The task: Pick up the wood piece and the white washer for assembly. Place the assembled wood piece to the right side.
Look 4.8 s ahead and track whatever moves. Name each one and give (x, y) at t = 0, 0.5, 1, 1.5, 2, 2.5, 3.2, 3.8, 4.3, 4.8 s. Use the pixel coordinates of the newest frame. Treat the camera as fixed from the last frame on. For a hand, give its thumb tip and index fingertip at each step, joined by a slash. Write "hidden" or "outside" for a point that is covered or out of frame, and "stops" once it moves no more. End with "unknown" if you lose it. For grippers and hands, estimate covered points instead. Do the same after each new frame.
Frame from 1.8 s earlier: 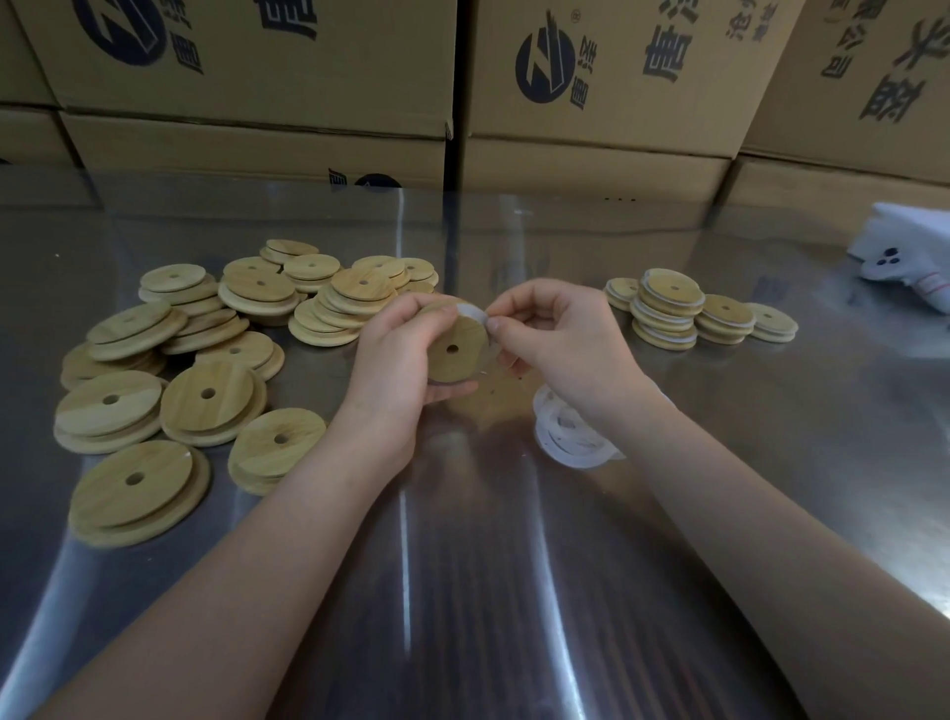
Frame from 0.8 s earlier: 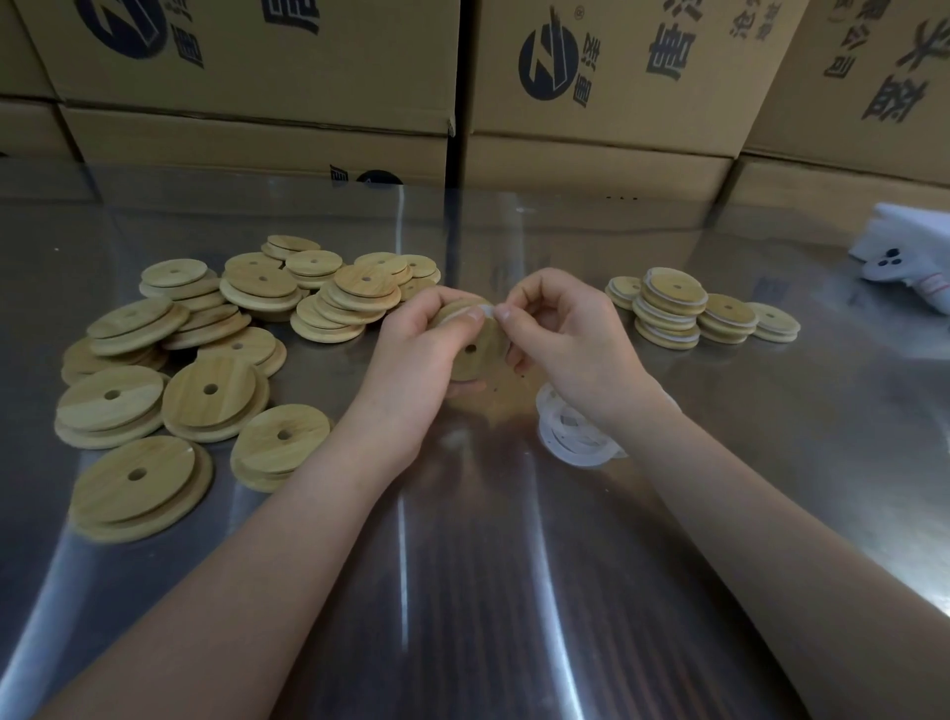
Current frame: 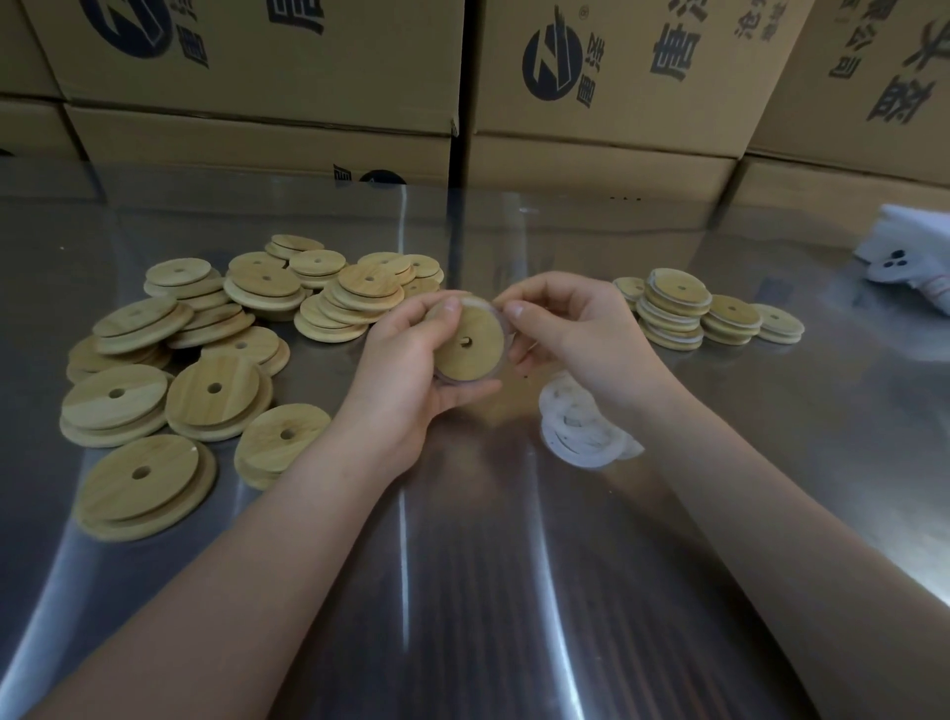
round wooden lid with white ring: (468, 340) (461, 327) (459, 327) (494, 317) (599, 320) (618, 323) (634, 317) stops
pale round wooden lid with hole: (141, 324) (141, 324) (141, 324) (141, 324) (141, 324) (141, 324) (141, 324) (141, 324) (141, 324) (178, 320)
left hand: (454, 302)/(477, 300) (448, 307)/(465, 277) (461, 329)/(467, 283) (487, 325)/(471, 273) (476, 351)/(503, 342) (475, 362)/(508, 353) (490, 368)/(518, 368) (464, 351)/(491, 355) (433, 343)/(419, 319) (171, 295)/(111, 275)
right hand: (509, 308)/(495, 312) (498, 318)/(489, 289) (486, 325)/(477, 294) (510, 306)/(522, 260) (614, 303)/(608, 299) (595, 322)/(631, 307) (630, 322)/(646, 315) (569, 337)/(560, 333) (561, 372)/(547, 378) (547, 383)/(539, 380)

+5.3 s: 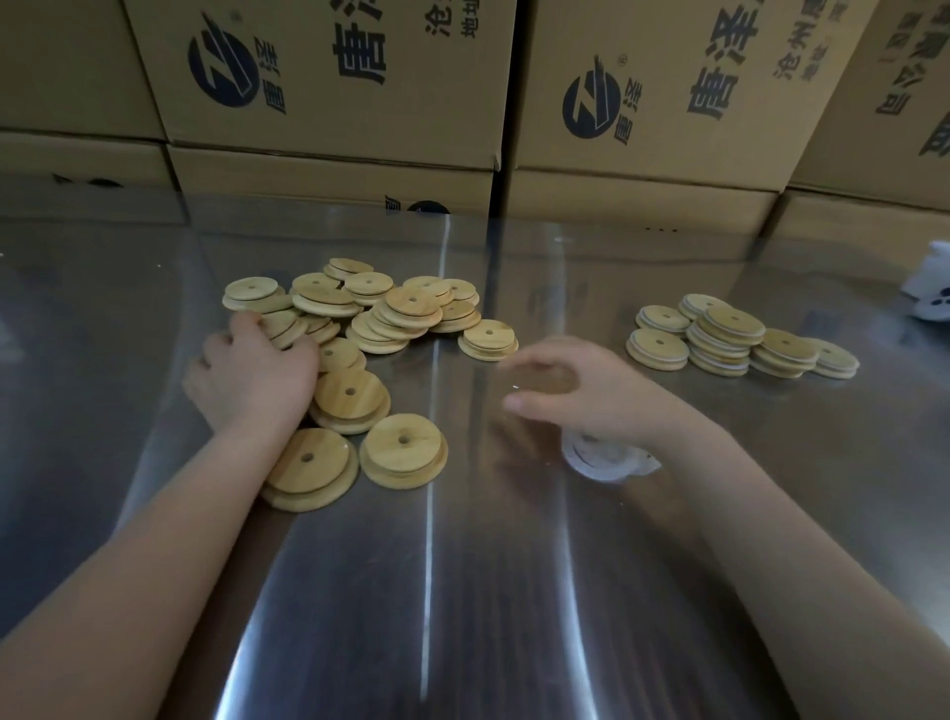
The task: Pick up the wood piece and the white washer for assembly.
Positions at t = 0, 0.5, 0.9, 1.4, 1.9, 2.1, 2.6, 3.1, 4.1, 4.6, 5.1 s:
round wooden lid with hole: (404, 448) (492, 410) (508, 402) (508, 402) (515, 391) (517, 387) (507, 354) (475, 322) (505, 340) (516, 352) (504, 338)
round wooden lid with hole: (309, 466) (393, 479) (403, 483) (394, 472) hidden hidden hidden (441, 413) stops
round wooden lid with hole: (349, 399) (429, 388) (429, 387) (429, 385) (437, 367) (442, 363) hidden hidden hidden hidden hidden
pale round wooden lid with hole: (279, 328) (329, 326) (326, 335) stops
round wooden lid with hole: (334, 359) (381, 353) stops
white ring washer: hidden hidden hidden hidden hidden (585, 426) (580, 380) (561, 344) (512, 348) stops
left hand: (300, 331)/(250, 317) (371, 337)/(328, 316) (477, 355)/(487, 346) (482, 440)/(482, 381) (529, 404)/(510, 369) (535, 402)/(514, 359) (519, 379)/(508, 313) (479, 326)/(456, 297) (490, 305)/(516, 318) (509, 350)/(521, 309) (509, 348)/(522, 295)
right hand: (501, 402)/(493, 367) (457, 438)/(453, 374) (519, 362)/(511, 334) (575, 401)/(561, 408) (570, 406)/(571, 407) (568, 393)/(572, 396) (578, 355)/(580, 356) (577, 317)/(572, 307) (531, 321)/(536, 323) (535, 318)/(538, 320) (541, 322)/(542, 321)

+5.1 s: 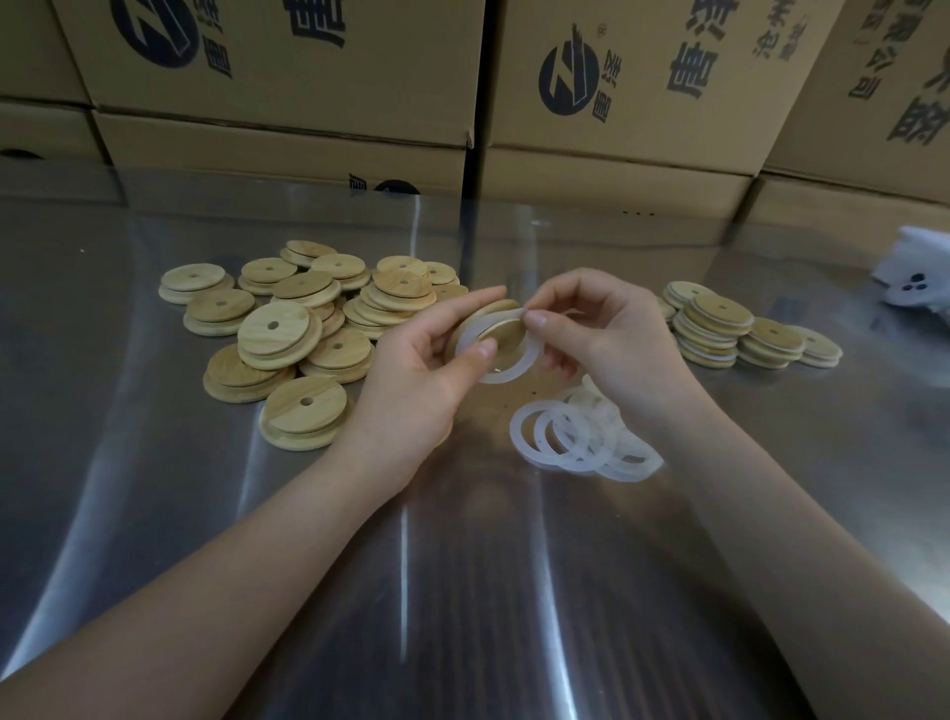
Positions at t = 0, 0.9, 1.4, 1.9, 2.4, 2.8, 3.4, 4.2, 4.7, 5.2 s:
round wooden lid with hole: (487, 336) (493, 337) (472, 329) (474, 329) (474, 317) (466, 325) (470, 322) (466, 323) (468, 331) (476, 325)
white ring washer: (497, 346) (498, 347) (471, 328) (474, 329) (480, 323) (474, 328) (476, 330) (468, 328) (471, 334) (482, 331)
left hand: (492, 346)/(506, 286) (482, 335)/(495, 311) (452, 319)/(457, 300) (457, 326)/(454, 283) (478, 328)/(462, 297) (496, 335)/(488, 295) (487, 335)/(498, 295) (483, 322)/(487, 294) (479, 320)/(482, 296) (493, 325)/(498, 292)
right hand: (527, 316)/(529, 315) (523, 322)/(528, 325) (512, 328)/(514, 303) (515, 333)/(518, 316) (507, 317)/(518, 297) (504, 327)/(502, 322) (523, 321)/(526, 327) (508, 326)/(512, 316) (510, 324)/(516, 330) (528, 317)/(531, 319)

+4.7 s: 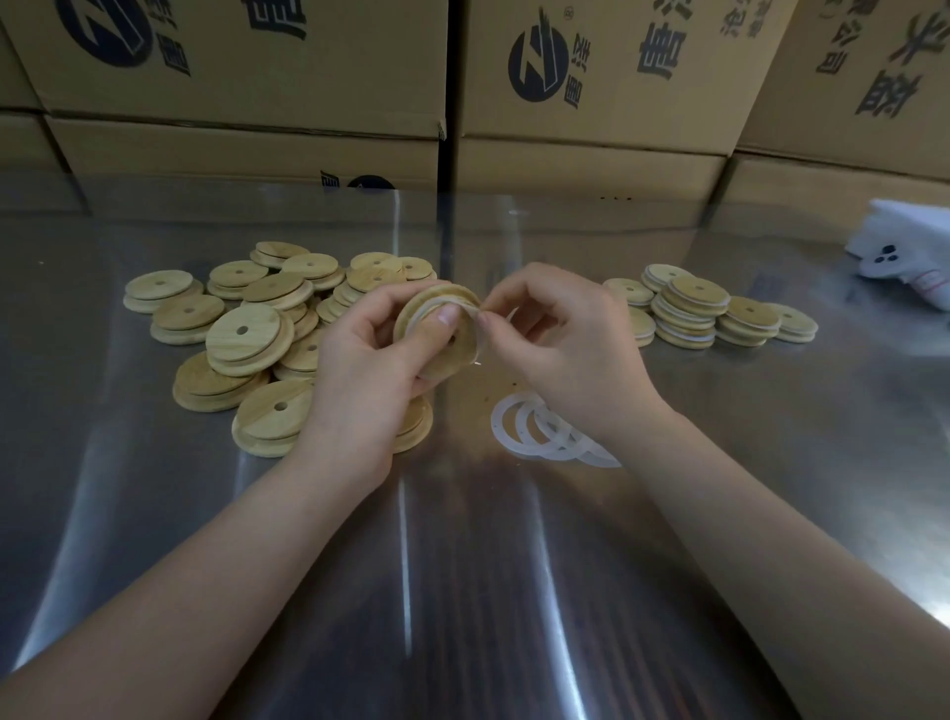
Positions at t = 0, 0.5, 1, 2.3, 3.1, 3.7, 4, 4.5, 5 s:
left hand: (450, 313)/(452, 289) (465, 317)/(466, 284) (469, 325)/(475, 288) (470, 337)/(470, 300) (446, 312)/(449, 291) (445, 314)/(453, 297) (446, 317)/(453, 298) (461, 327)/(464, 293) (469, 339)/(466, 295)
right hand: (482, 316)/(489, 321) (501, 307)/(503, 310) (504, 306)/(507, 310) (497, 315)/(498, 319) (489, 317)/(487, 318) (488, 317)/(497, 326) (488, 315)/(493, 324) (490, 313)/(496, 319) (489, 310)/(491, 306)

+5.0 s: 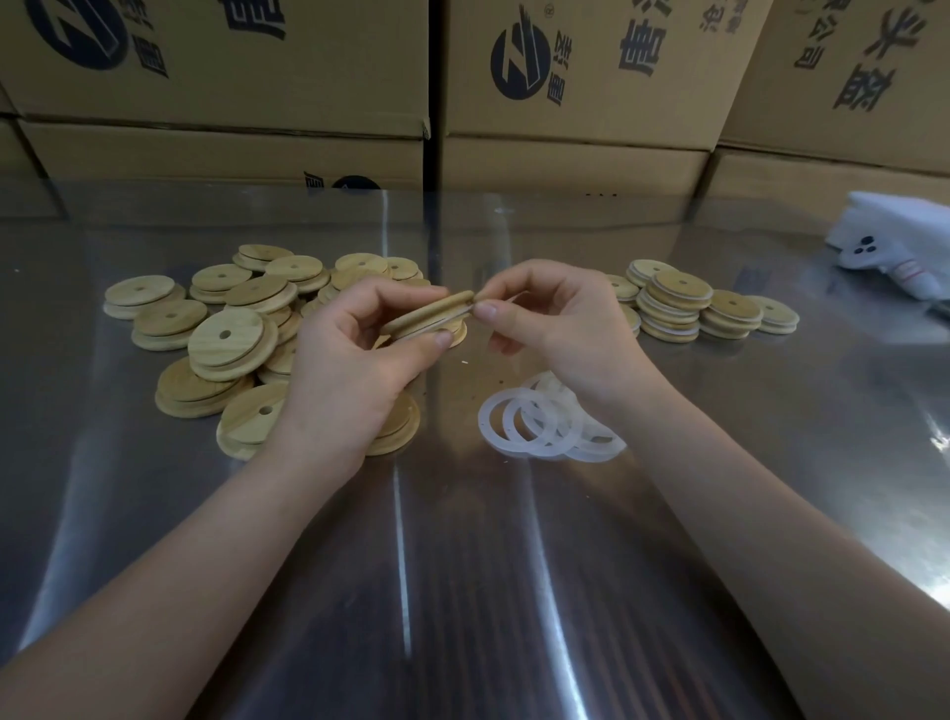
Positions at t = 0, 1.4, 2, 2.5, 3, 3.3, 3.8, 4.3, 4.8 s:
round wooden lid with hole: (430, 316) (429, 318) (426, 319) (430, 339) (432, 348) (429, 337) (426, 331) (446, 317) (457, 312)
white ring washer: (435, 322) (430, 321) (426, 319) (430, 341) (432, 349) (429, 339) (426, 331) (446, 317) (457, 312)
left hand: (452, 338)/(448, 294) (423, 317)/(419, 286) (422, 310)/(424, 298) (438, 333)/(440, 310) (443, 339)/(447, 322) (430, 326)/(431, 310) (426, 319)/(426, 306) (443, 330)/(453, 289) (437, 326)/(432, 300)
right hand: (473, 308)/(473, 304) (471, 310)/(480, 301) (472, 319)/(473, 326) (474, 328)/(478, 337) (473, 329)/(477, 339) (473, 324)/(477, 336) (472, 320)/(474, 329) (478, 297)/(464, 300) (486, 295)/(478, 310)

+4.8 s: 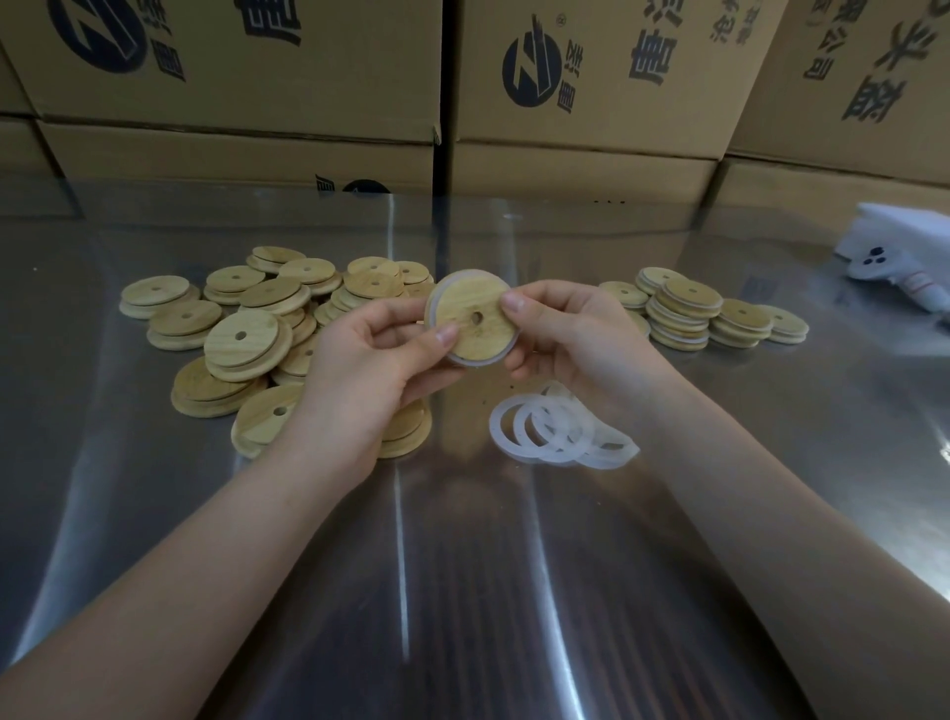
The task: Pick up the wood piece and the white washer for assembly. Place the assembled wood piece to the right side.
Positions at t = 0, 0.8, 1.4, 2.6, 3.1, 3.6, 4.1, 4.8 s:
round wooden lid with hole: (473, 318) (615, 298) (621, 302) (618, 296) (624, 286) stops
round wooden lid with hole: (393, 425) (393, 425) hidden (427, 418) (428, 419) (437, 392) (456, 375) (443, 372)
white ring washer: (473, 318) (615, 301) (621, 305) (618, 297) (624, 288) stops
white ring washer: (525, 426) (525, 426) (525, 426) (525, 426) (525, 426) (525, 426) (526, 428) (525, 392)
left hand: (452, 331)/(447, 305) (507, 400)/(518, 409) (456, 393)/(432, 358) (460, 423)/(460, 375) (470, 429)/(427, 366) (475, 418)/(437, 349) (509, 394)/(453, 333) (461, 353)/(448, 334)
right hand: (500, 301)/(492, 315) (637, 289)/(633, 278) (623, 312)/(631, 298) (604, 314)/(590, 318) (604, 321)/(600, 300) (532, 349)/(514, 353) (502, 403)/(502, 396) (514, 352)/(508, 355)

